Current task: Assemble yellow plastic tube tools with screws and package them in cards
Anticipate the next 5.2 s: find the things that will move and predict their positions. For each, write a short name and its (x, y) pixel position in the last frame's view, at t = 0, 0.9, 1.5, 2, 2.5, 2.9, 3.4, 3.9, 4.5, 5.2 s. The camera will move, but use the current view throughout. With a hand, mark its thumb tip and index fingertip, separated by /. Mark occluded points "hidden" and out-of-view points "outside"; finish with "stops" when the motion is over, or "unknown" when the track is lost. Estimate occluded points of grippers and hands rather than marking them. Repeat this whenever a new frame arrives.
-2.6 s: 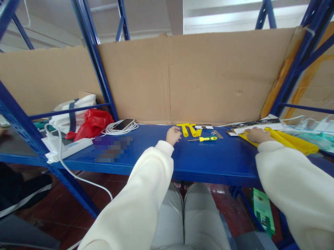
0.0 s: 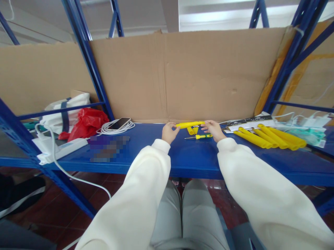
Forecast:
yellow T-shaped scraper handle: (188, 125) (183, 131) (180, 133) stops
yellow-green screwdriver: (200, 137) (200, 137) (199, 137) (198, 137) (203, 137) (210, 137) stops
left hand: (178, 127)/(178, 130) (180, 137)/(182, 131) (179, 135)/(181, 134) (179, 135)/(180, 132) (178, 135)/(178, 132) (179, 136)/(179, 132) (180, 136)/(180, 133) stops
right hand: (204, 122)/(203, 122) (195, 130)/(193, 125) (190, 136)/(186, 131) (193, 134)/(190, 130) (203, 137)/(201, 136) (210, 138)/(208, 136) (215, 130)/(217, 131) (208, 128)/(215, 130) (209, 127)/(217, 129) (211, 127)/(220, 128)

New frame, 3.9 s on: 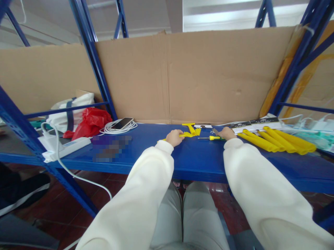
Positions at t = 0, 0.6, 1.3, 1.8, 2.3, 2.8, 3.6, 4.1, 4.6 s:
metal scraper blade: (216, 132) (216, 131) (217, 132) (218, 132) (216, 129) (192, 131) (192, 131) (194, 132) (194, 134)
left hand: (183, 138)/(184, 134) (184, 138)/(184, 134) (184, 138)/(184, 134) (184, 138)/(184, 134) (184, 137)/(184, 133) (184, 136)/(186, 132) (184, 137)/(191, 133) stops
right hand: (211, 129)/(218, 131) (212, 129)/(221, 131) (214, 129)/(223, 130) (215, 129)/(223, 131) (215, 129)/(217, 131) (192, 133)/(199, 134) (191, 135)/(198, 137) (189, 136)/(197, 137) (191, 139)/(197, 139)

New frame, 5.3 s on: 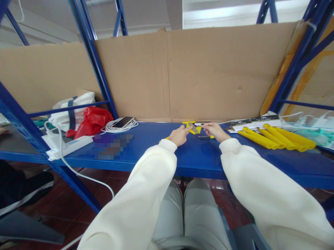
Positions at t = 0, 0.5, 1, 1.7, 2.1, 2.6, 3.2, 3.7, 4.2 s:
small yellow clamp plate: (199, 129) (199, 129) (199, 129) (199, 129) (199, 129) (200, 134) (202, 131) (198, 125) (192, 131)
right hand: (197, 127)/(201, 129) (205, 130)/(203, 129) (202, 133)/(196, 131) (202, 135)/(195, 133) (203, 135)/(197, 134) (202, 136)/(201, 135) (207, 130)/(204, 132) (198, 123)/(198, 126) (193, 129)/(194, 131)

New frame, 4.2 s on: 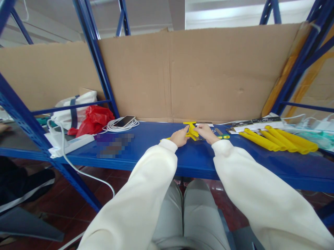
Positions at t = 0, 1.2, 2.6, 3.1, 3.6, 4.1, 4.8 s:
small yellow clamp plate: (193, 131) (193, 132) (199, 138) stops
left hand: (188, 138)/(189, 126) (188, 135)/(192, 130) (194, 141)/(198, 139) (194, 141)/(198, 139) (194, 141)/(199, 138) stops
right hand: (194, 129)/(195, 131) (192, 126)/(196, 128) (213, 131)/(210, 131) (213, 132)/(210, 131) (207, 132)/(209, 133) (206, 132)/(208, 133) (198, 125)/(200, 127)

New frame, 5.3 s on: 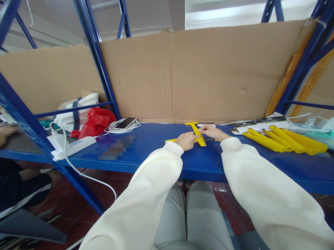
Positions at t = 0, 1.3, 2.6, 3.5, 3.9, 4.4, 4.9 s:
small yellow clamp plate: (200, 139) (201, 138) (195, 135) (192, 134) stops
left hand: (195, 141)/(200, 137) (195, 140)/(201, 135) (189, 137)/(192, 130) (185, 137)/(190, 132) (184, 139)/(189, 135) stops
right hand: (197, 130)/(200, 133) (196, 131)/(197, 127) (192, 135)/(194, 136) (216, 125)/(216, 124) (219, 133)/(214, 131) (218, 133)/(214, 134) (215, 133)/(214, 134)

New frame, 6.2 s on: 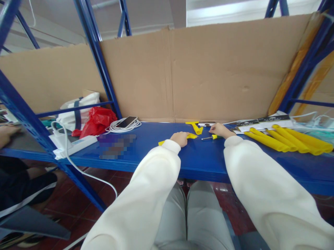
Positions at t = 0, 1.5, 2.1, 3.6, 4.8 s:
yellow T-shaped scraper handle: (181, 139) (181, 138) (181, 138) (187, 144) (187, 144)
small yellow clamp plate: (192, 136) (192, 136) (192, 136) (192, 128) (192, 128)
left hand: (185, 138)/(190, 135) (185, 138)/(190, 134) (185, 139)/(190, 134) (195, 135)/(195, 136) (196, 134)/(196, 133)
right hand: (210, 131)/(209, 133) (213, 133)/(210, 134) (216, 134)/(213, 135) (196, 132)/(198, 129) (196, 131)/(199, 128)

